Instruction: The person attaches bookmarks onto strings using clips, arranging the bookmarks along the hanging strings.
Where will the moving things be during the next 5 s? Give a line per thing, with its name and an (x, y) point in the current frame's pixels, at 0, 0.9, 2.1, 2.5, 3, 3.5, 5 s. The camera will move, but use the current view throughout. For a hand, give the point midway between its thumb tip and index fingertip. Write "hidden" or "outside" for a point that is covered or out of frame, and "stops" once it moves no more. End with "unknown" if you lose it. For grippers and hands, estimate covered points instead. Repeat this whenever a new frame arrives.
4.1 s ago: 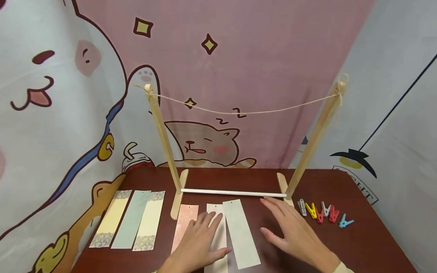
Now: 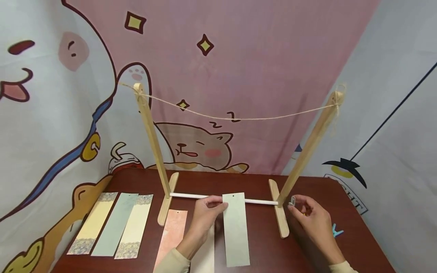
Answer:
pale green bookmark: (236, 229) (254, 210) (274, 182) (279, 170) (284, 162) (285, 157) (297, 149)
gray clip: (292, 202) (292, 182) (303, 144) (307, 130) (311, 115) (313, 101) (308, 103)
left hand: (231, 204) (250, 189) (271, 162) (278, 149) (283, 139) (286, 134) (294, 126)
right hand: (297, 202) (298, 180) (313, 140) (318, 123) (324, 107) (326, 94) (319, 95)

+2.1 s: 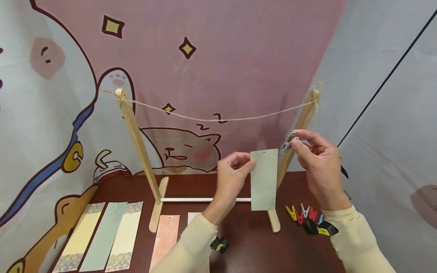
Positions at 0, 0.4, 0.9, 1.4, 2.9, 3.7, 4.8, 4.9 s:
pale green bookmark: (264, 180) (268, 168) (272, 160) (273, 155) (283, 147) (286, 145) (278, 145) (278, 145)
gray clip: (288, 142) (292, 128) (295, 114) (296, 100) (291, 102) (290, 107) (292, 112) (293, 110)
left hand: (259, 160) (265, 148) (269, 138) (272, 133) (280, 125) (282, 123) (264, 142) (260, 145)
right hand: (297, 138) (302, 122) (306, 106) (307, 93) (301, 95) (299, 100) (303, 105) (305, 105)

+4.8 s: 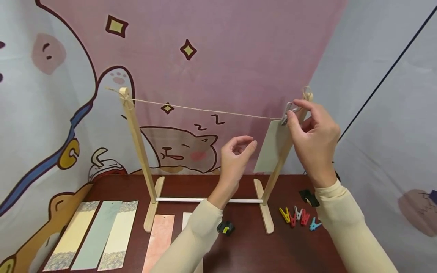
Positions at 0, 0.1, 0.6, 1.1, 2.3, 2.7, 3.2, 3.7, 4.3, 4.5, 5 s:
left hand: (260, 142) (256, 145) (242, 164) (229, 176) (212, 200) (206, 206) (199, 215) (194, 224) (191, 234) (192, 238) (195, 247)
right hand: (298, 107) (299, 107) (306, 119) (310, 129) (298, 162) (296, 169) (294, 179) (295, 185) (292, 196) (291, 200) (289, 206)

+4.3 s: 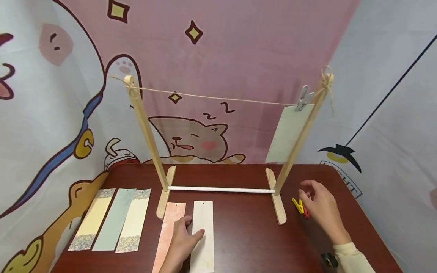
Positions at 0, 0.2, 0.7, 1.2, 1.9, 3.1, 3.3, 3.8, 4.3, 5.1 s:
plain cream bookmark: (204, 237) (204, 237) (204, 237) (205, 234) (210, 232) (211, 208) (214, 206) (224, 201) (227, 192) (240, 176)
yellow clip: (298, 206) (298, 206) (298, 206) (297, 204) (296, 203) (299, 187) (301, 183) (298, 173) (292, 166) (285, 150)
left hand: (202, 225) (202, 228) (206, 237) (205, 241) (205, 240) (208, 218) (209, 215) (217, 210) (221, 204) (231, 188)
right hand: (307, 190) (306, 193) (304, 199) (302, 204) (301, 202) (306, 184) (307, 180) (307, 170) (300, 163) (293, 146)

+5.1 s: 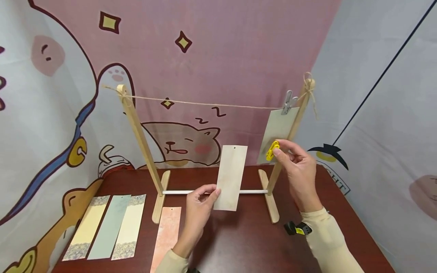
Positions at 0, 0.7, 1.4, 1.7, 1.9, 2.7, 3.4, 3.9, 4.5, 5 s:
plain cream bookmark: (230, 177) (238, 163) (243, 153) (245, 147) (246, 146) (249, 144) (249, 142) (250, 142) (249, 148) (249, 148)
yellow clip: (272, 151) (270, 134) (268, 117) (264, 110) (264, 107) (261, 96) (256, 103) (256, 104) (252, 113) (253, 115)
left hand: (225, 190) (233, 175) (236, 166) (238, 161) (239, 159) (243, 158) (243, 155) (245, 155) (242, 159) (234, 162)
right hand: (281, 147) (280, 128) (278, 112) (275, 103) (274, 100) (271, 89) (263, 94) (261, 97) (258, 104) (262, 113)

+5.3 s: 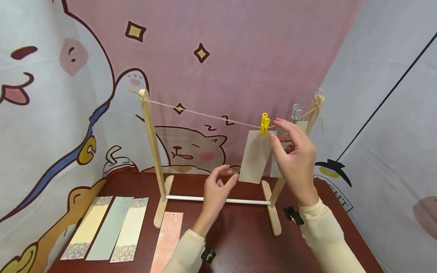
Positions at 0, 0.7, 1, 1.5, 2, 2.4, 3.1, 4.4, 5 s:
left hand: (239, 172) (224, 182) (214, 187) (198, 197) (191, 204) (180, 212) (171, 222) (167, 247) (167, 250)
right hand: (278, 127) (282, 140) (284, 142) (292, 147) (294, 154) (300, 162) (306, 172) (306, 195) (308, 205)

